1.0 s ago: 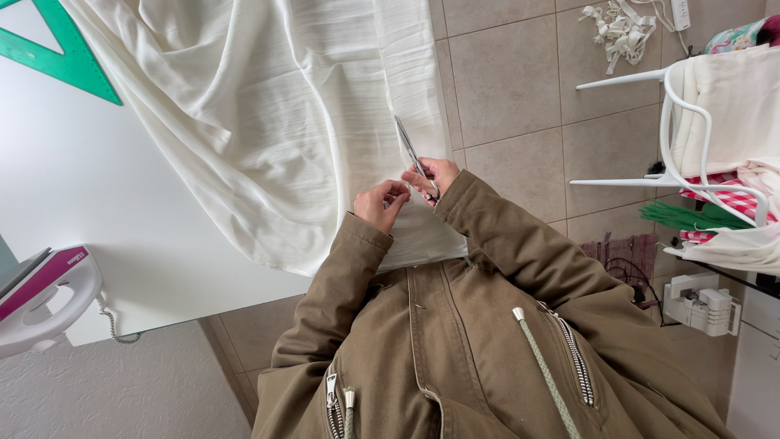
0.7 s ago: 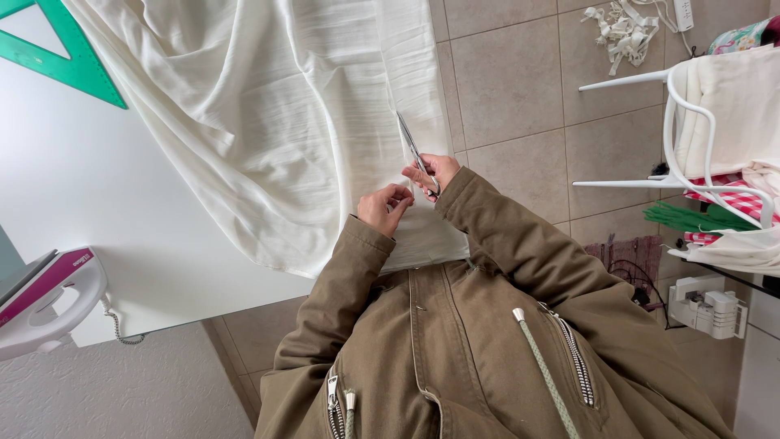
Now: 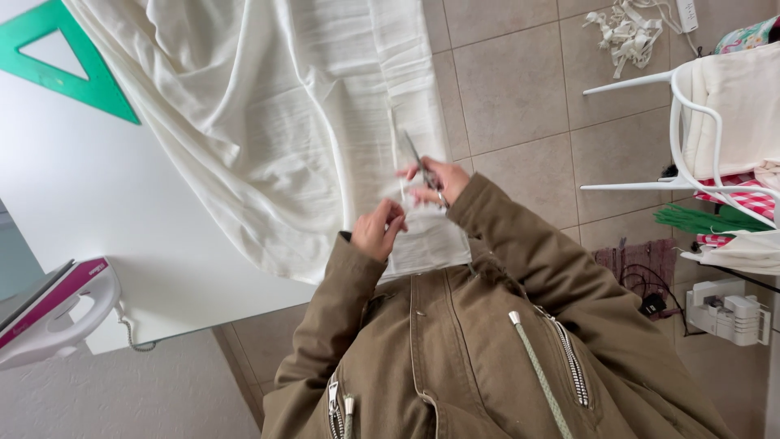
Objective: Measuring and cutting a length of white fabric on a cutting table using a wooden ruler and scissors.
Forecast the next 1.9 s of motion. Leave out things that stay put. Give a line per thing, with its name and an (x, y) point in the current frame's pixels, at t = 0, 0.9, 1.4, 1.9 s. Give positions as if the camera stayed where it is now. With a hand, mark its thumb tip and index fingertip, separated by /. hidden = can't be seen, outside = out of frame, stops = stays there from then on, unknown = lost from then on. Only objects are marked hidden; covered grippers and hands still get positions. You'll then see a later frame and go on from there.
metal scissors: (422, 165) outside outside outside
thin white fabric strip: (399, 171) (736, 129) outside outside
left hand: (402, 215)/(399, 212) (668, 172)/(662, 174) (725, 5)/(710, 4) outside
right hand: (411, 192)/(413, 180) (772, 99)/outside outside outside

